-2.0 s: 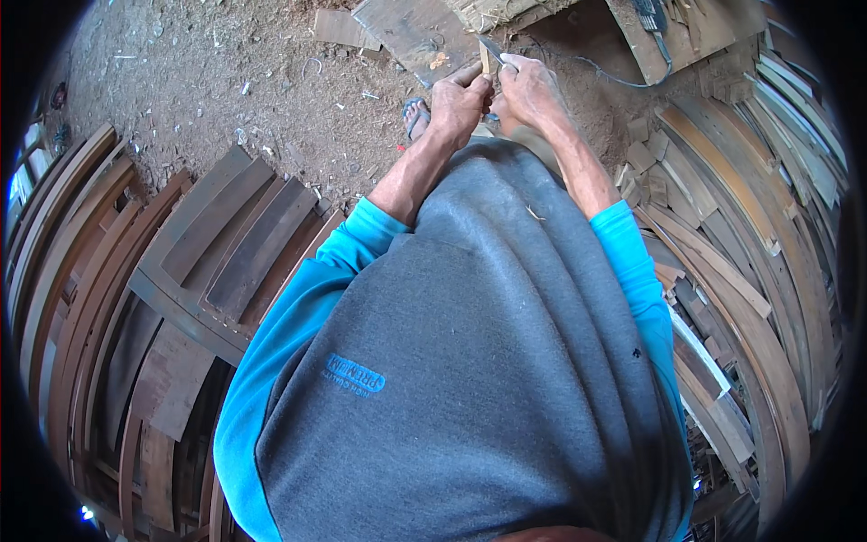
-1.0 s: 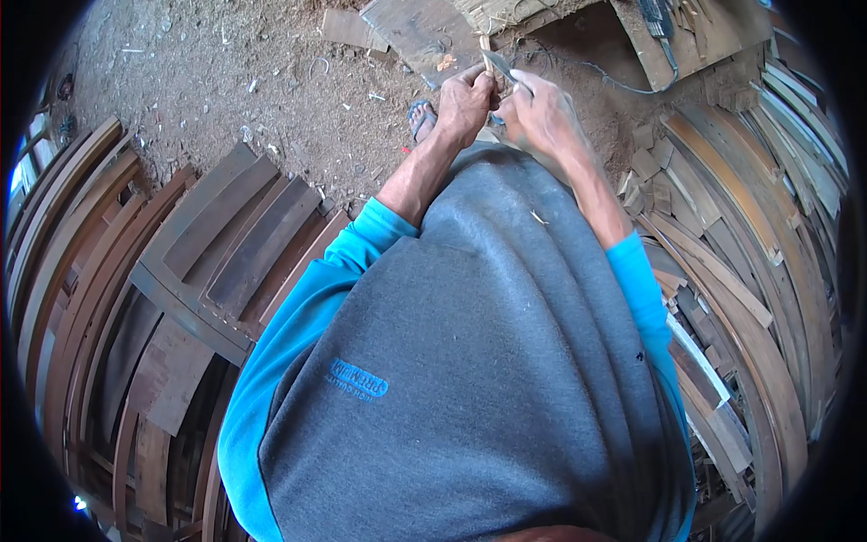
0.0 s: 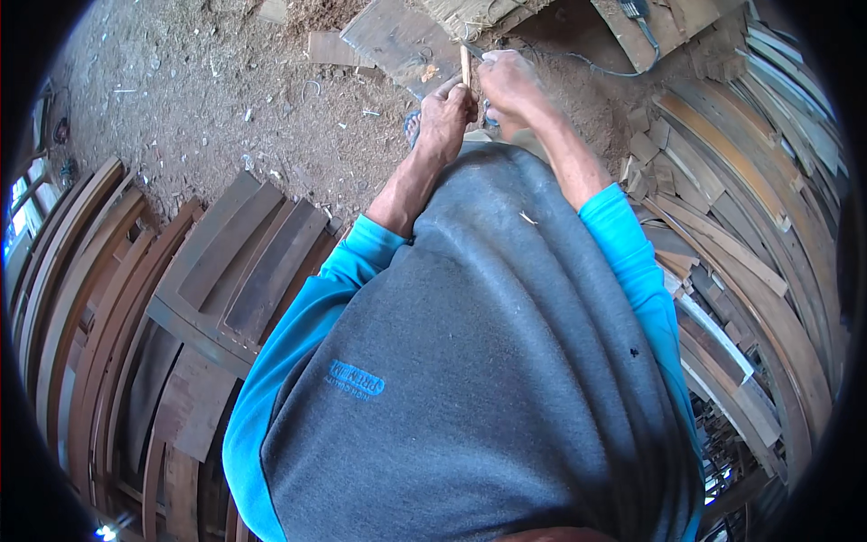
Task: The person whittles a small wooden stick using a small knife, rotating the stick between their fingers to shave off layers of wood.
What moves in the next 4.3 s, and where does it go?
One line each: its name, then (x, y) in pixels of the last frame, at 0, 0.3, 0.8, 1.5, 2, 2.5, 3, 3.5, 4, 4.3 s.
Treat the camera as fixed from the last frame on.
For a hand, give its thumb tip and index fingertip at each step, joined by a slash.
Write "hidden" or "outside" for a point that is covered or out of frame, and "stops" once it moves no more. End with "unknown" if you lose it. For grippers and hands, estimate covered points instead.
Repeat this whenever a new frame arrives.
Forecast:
small knife: (480, 54) (485, 76) (475, 87) (480, 55) (476, 74) (471, 55) (492, 79) (472, 90) (469, 72) (469, 55)
thin tapered wooden stick: (466, 69) (466, 67) (465, 62) (466, 71) (425, 74) (449, 119) (456, 68) (457, 63) (460, 69) (463, 71)
left hand: (466, 85)/(476, 79) (464, 78)/(476, 75) (462, 72)/(477, 82) (454, 82)/(472, 79) (430, 88)/(441, 85) (427, 109)/(448, 130) (453, 85)/(465, 84) (457, 82)/(472, 83) stops
right hand: (485, 72)/(484, 74) (501, 94)/(497, 84) (493, 106)/(493, 99) (488, 69)/(489, 72) (456, 94)/(459, 92) (476, 101)/(480, 93) (503, 104)/(502, 78) (486, 115)/(484, 98) (482, 97)/(481, 86) (479, 75)/(477, 67)

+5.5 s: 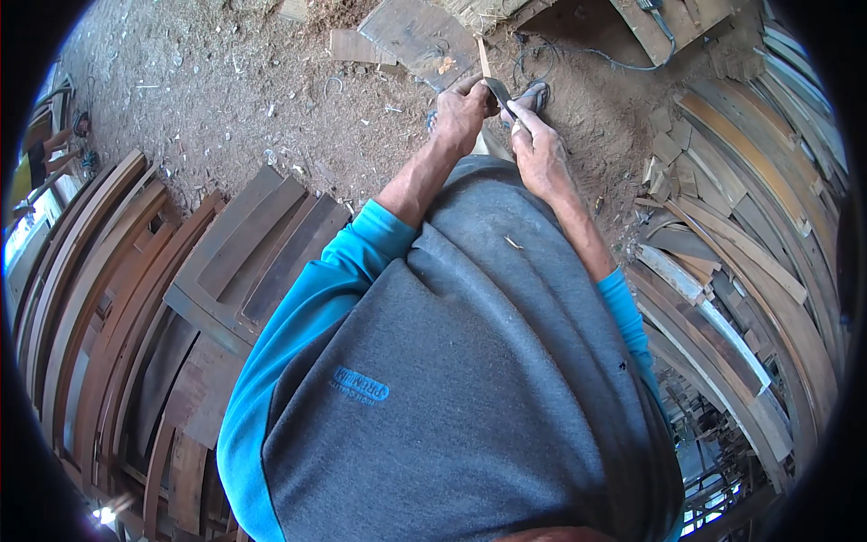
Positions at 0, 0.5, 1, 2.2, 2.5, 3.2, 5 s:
small knife: (501, 95) (508, 97) (498, 97) (490, 69) (488, 65) (489, 79) (483, 70)
left hand: (483, 81)/(489, 73) (486, 75)/(494, 69) (484, 84)/(487, 77) (482, 77)/(489, 71) (478, 71)/(485, 75) (474, 77)/(480, 83) (479, 85)/(472, 63)
right hand: (521, 127)/(513, 107) (522, 133)/(517, 110) (512, 132)/(509, 112) (505, 95)/(500, 85) (502, 89)/(497, 77) (507, 102)/(501, 86) (499, 97)/(495, 83)

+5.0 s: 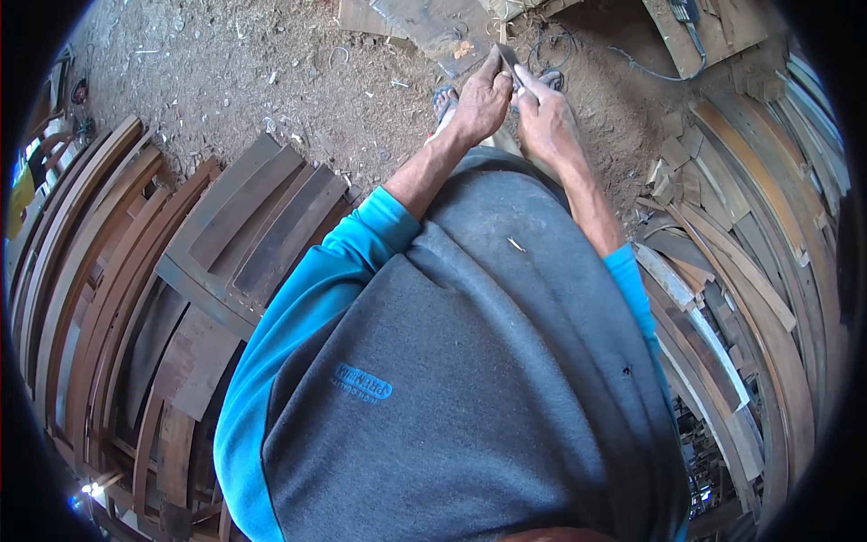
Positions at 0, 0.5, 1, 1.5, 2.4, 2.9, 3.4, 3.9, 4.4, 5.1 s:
small knife: (511, 60) (507, 57) (510, 35) (534, 40) (516, 34) (517, 61) (521, 77) (519, 69) (520, 42) (519, 45)
thin tapered wooden stick: (503, 37) (501, 37) (500, 55) (502, 50) (504, 64) (499, 41) (509, 40) (510, 36) (509, 46) (513, 29)
left hand: (504, 74)/(497, 49) (499, 75)/(495, 47) (500, 75)/(498, 45) (498, 73)/(510, 54) (501, 85)/(508, 68) (490, 60)/(504, 59) (507, 65)/(516, 56) (508, 66)/(517, 59) stops
right hand: (525, 90)/(521, 74) (520, 79)/(515, 64) (519, 60)/(517, 45) (544, 72)/(540, 53) (530, 60)/(529, 41) (527, 89)/(527, 64) (531, 112)/(527, 88) (522, 102)/(521, 81) (520, 77)/(522, 54) (518, 81)/(522, 59)

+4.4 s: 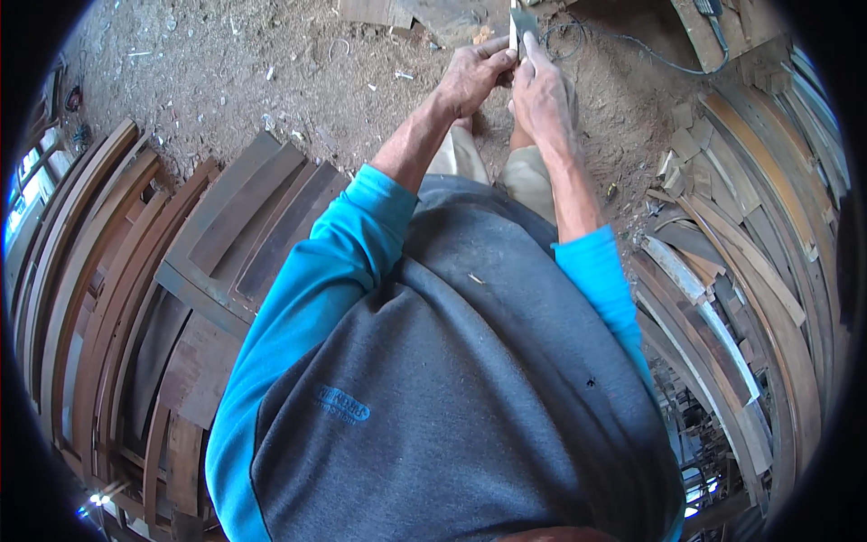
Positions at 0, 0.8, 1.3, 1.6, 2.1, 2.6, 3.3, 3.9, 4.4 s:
small knife: (526, 27) (525, 31) (521, 50) (520, 20) (514, 32) (532, 51) (523, 22) (515, 26) (522, 27)
thin tapered wooden stick: (513, 33) (518, 14) (520, 22) (511, 42) (504, 48) (501, 42) (503, 39) (501, 59) (510, 54)
left hand: (515, 52)/(524, 42) (519, 57)/(526, 48) (517, 62)/(526, 56) (509, 58)/(520, 49) (499, 63)/(511, 56) (485, 62)/(501, 56) (496, 55)/(508, 57) (488, 76)/(500, 79) (501, 71)/(512, 79)
right hand: (526, 66)/(528, 41) (524, 70)/(528, 47) (522, 82)/(527, 56) (520, 56)/(524, 32) (513, 66)/(520, 41) (541, 91)/(542, 64) (522, 58)/(525, 39) (515, 62)/(519, 39) (532, 64)/(534, 42)

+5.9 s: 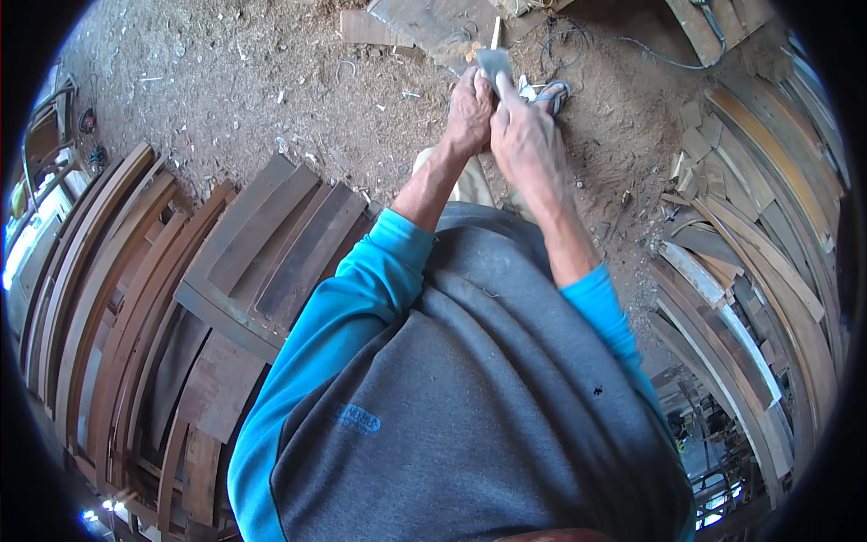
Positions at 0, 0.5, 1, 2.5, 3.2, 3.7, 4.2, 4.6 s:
small knife: (496, 65) (498, 51) (492, 71) (501, 28) (499, 33) (512, 63) (501, 55) (515, 33)
thin tapered wooden stick: (496, 37) (493, 28) (491, 36) (482, 50) (481, 49) (494, 41) (498, 27) (477, 70)
left hand: (487, 67)/(492, 74) (488, 69)/(491, 79) (484, 67)/(492, 72) (472, 64)/(489, 79) (474, 61)/(486, 77) (488, 68)/(500, 72) (491, 66)/(502, 65) (473, 99)/(480, 103)
right hand: (499, 100)/(504, 75) (502, 85)/(504, 61) (499, 108)/(504, 78) (510, 65)/(511, 42) (499, 73)/(503, 47) (518, 102)/(519, 75) (507, 94)/(513, 65) (525, 68)/(526, 45)

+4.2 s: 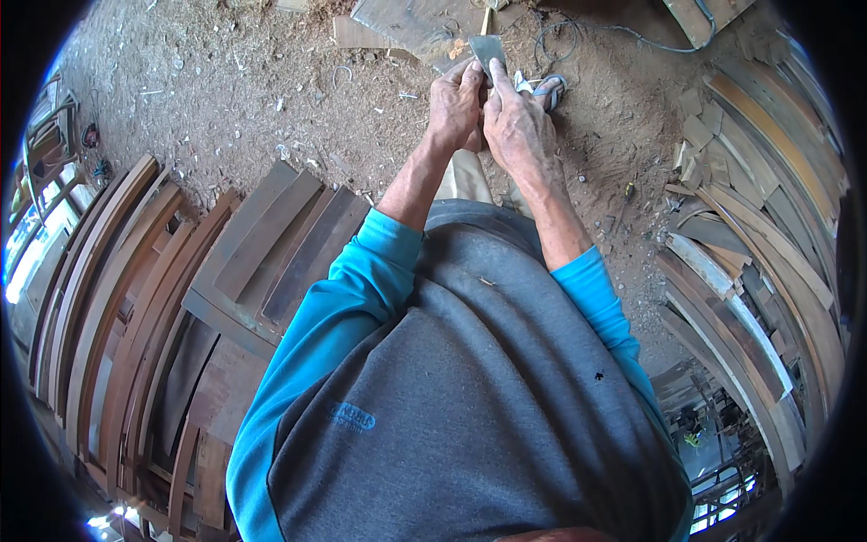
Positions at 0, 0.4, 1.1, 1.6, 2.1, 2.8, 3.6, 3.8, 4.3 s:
small knife: (488, 53) (500, 30) (535, 73) hidden hidden (687, 158) (680, 160) (683, 160) (684, 154)
thin tapered wooden stick: (486, 26) (468, 69) (464, 56) (461, 34) outside hidden hidden hidden hidden
left hand: (479, 64)/(491, 63) (462, 98)/(471, 102) (467, 83)/(460, 84) (454, 72)/(445, 67) outside unknown
right hand: (496, 91)/(501, 62) (512, 64)/(513, 41) (537, 115)/(536, 98) unknown

